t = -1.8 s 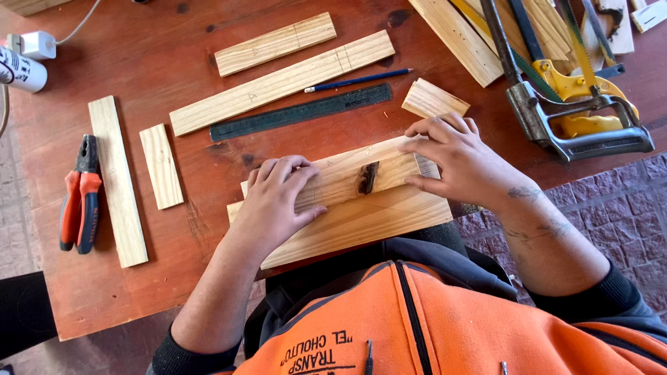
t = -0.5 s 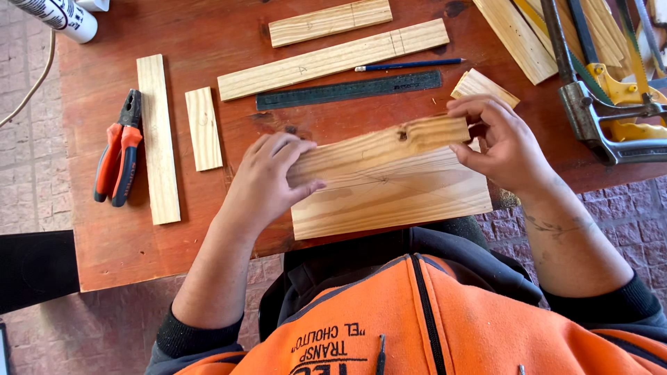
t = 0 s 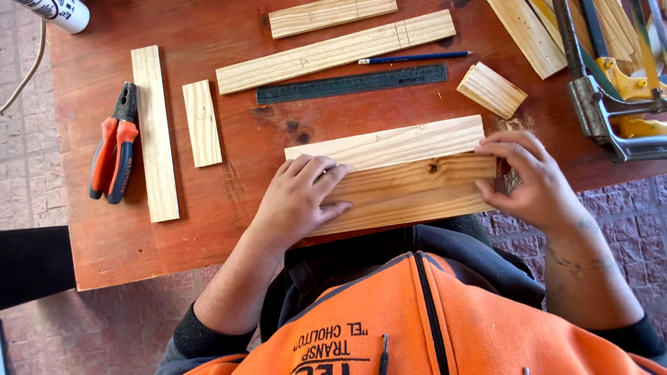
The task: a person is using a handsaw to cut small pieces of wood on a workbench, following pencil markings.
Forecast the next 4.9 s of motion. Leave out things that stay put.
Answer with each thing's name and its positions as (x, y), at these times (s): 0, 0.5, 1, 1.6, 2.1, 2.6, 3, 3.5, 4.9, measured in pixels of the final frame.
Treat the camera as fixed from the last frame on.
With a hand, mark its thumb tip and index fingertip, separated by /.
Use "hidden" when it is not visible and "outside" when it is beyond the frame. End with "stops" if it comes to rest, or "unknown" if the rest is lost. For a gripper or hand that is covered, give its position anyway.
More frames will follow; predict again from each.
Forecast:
wooden slat with a dark knot: (401, 178) (331, 162) (167, 141) (154, 118) (136, 114) (155, 128) (155, 128) (148, 122) (153, 129)
orange-handled pliers: (117, 141) (117, 141) (117, 141) (117, 141) (117, 141) (109, 132) (76, 137) (92, 140) (92, 140)
left hand: (352, 201)/(347, 166) (291, 206)/(272, 178) (164, 205)/(130, 200) (165, 168)/(135, 176) (150, 161)/(123, 170) (123, 155)/(79, 142) (149, 149)/(105, 129) (161, 127)/(123, 111) (226, 92)/(204, 63)
right hand: (479, 180)/(478, 147) (440, 169)/(432, 144) (342, 184)/(333, 173) (327, 181)/(322, 173) (328, 180)/(321, 172) (331, 180)/(324, 171) (378, 164)/(370, 153) (437, 227)/(416, 162) (424, 213)/(394, 158)

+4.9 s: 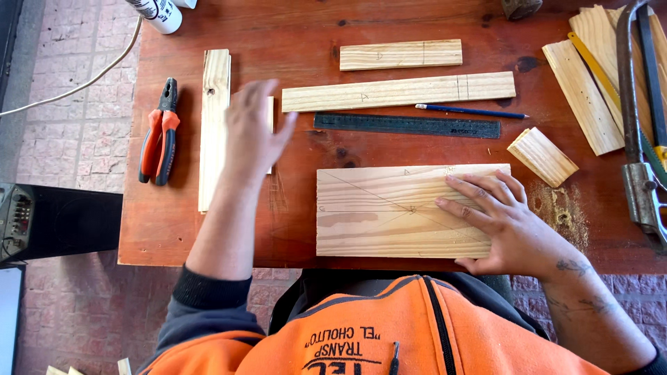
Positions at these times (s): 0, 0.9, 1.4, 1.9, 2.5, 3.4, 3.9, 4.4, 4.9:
long pencil-marked wooden slat: (398, 92) (402, 68) (395, 138) (409, 204) (418, 200) (434, 205) (443, 206) (465, 207) (455, 219)
small stack of wood offcuts: (542, 157) (541, 157) (550, 139) (512, 127) (537, 95) (538, 104) stops
left hand: (291, 113)/(278, 85) (350, 102)/(345, 73) (335, 168)/(330, 139) (354, 221)/(352, 192) (380, 220)/(373, 189) (402, 221)/(399, 190) (407, 221)/(406, 190) (374, 215)/(372, 169) (340, 217)/(337, 213)
right hand: (455, 262)/(437, 203) (537, 174)/(546, 153) (538, 163)/(553, 130) (507, 156)/(513, 121) (516, 117)/(543, 98) (512, 239)/(517, 205) (572, 234)/(581, 217) (572, 230)/(569, 214) (558, 244)/(564, 208)

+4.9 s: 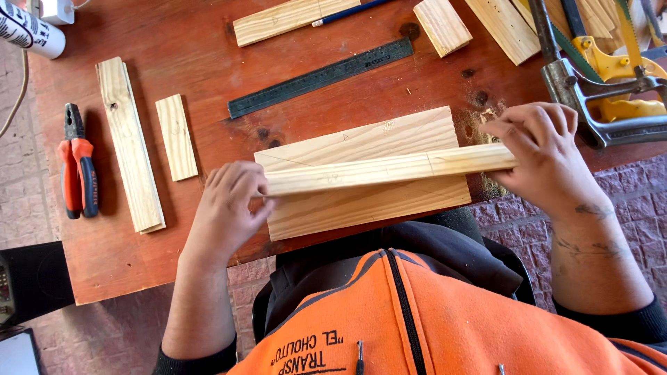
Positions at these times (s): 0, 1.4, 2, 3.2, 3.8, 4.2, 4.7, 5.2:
long pencil-marked wooden slat: (386, 169) (378, 162) (380, 158) (383, 136) (377, 133) (378, 129) (388, 131) (393, 135)
left hand: (269, 199)/(259, 196) (263, 191)/(251, 174) (271, 200)/(251, 167) (255, 181)/(248, 158) (252, 182)/(253, 163) (257, 185)/(256, 164) (415, 138)/(411, 92) (430, 148)/(441, 94)
right hand: (494, 166)/(485, 128) (502, 142)/(503, 117) (498, 143)/(498, 117) (492, 131)/(491, 92) (478, 129)/(481, 88) (467, 150)/(458, 119) (538, 144)/(534, 110) (585, 153)/(603, 127)

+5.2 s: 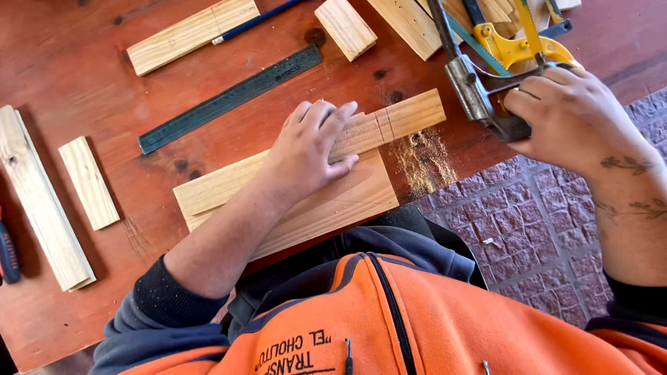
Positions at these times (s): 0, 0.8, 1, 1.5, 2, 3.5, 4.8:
long pencil-marked wooden slat: (315, 152) (343, 185) (346, 185) (343, 182) stops
gray metal hacksaw: (488, 36) (442, 129) (435, 129) (430, 129) (431, 131) (434, 141) (435, 131)
left hand: (355, 159)/(353, 105) (385, 192)/(383, 153) (385, 193)/(384, 154) (379, 188)/(378, 148) stops
right hand: (506, 139)/(517, 113) (481, 277)/(480, 294) (474, 275)/(475, 289) (463, 273)/(465, 285) (454, 281)/(457, 291) (454, 286)/(458, 298) (444, 275)/(446, 290)

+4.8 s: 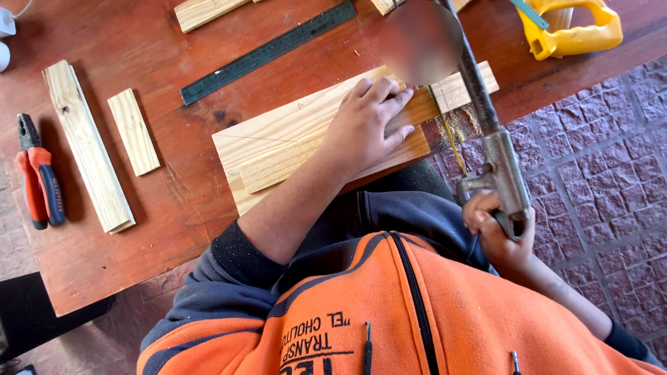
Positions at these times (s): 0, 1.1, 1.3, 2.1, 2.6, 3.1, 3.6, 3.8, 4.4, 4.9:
gray metal hacksaw: (464, 83) (471, 98) (463, 59) (464, 76) (447, 70) (452, 71) (461, 95) (458, 88) (462, 96) (455, 72)
right hand: (474, 210)/(475, 230) (485, 232)/(485, 250) (476, 196)/(474, 217) (475, 211)/(473, 231) (469, 209)/(470, 224) (470, 205)/(473, 216) (480, 227)/(479, 246) (484, 220)/(479, 240) (495, 234)/(498, 250) (481, 205)/(479, 226)

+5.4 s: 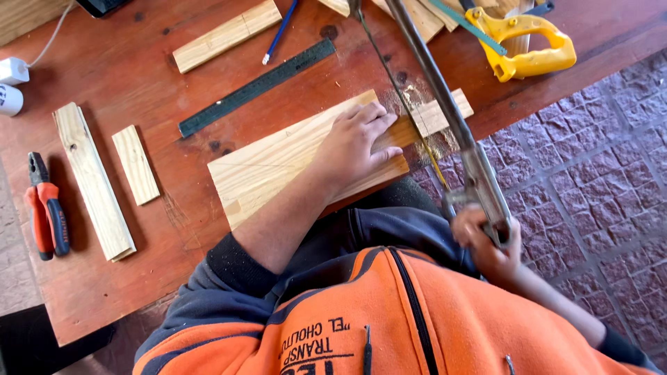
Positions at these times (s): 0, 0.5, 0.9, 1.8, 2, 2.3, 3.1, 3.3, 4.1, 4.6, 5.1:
long pencil-marked wooden slat: (350, 156) (351, 159) (352, 156) (352, 160) (354, 165) (355, 163) (343, 140) (343, 141) (354, 151) stops
gray metal hacksaw: (430, 99) (436, 115) (439, 119) (431, 83) (427, 93) (421, 93) (461, 77) (451, 75) (425, 91) (429, 105) (423, 102)
left hand: (398, 152)/(397, 117) (401, 153)/(399, 119) (401, 152)/(402, 117) (401, 155)/(402, 121) (405, 162)/(404, 129) (401, 163)/(400, 127) (385, 126)/(398, 116) (376, 120)/(380, 101) (399, 152)/(396, 117) (399, 148)/(392, 115) (397, 147)/(390, 113)
right hand: (467, 224)/(466, 243) (478, 240)/(482, 260) (456, 208)/(461, 227) (456, 208)/(457, 229) (458, 218)/(461, 238) (449, 218)/(455, 236) (468, 225)/(472, 240) (464, 224)/(468, 240) (454, 219)/(461, 231) (461, 229)/(465, 246) (452, 228)/(462, 246)

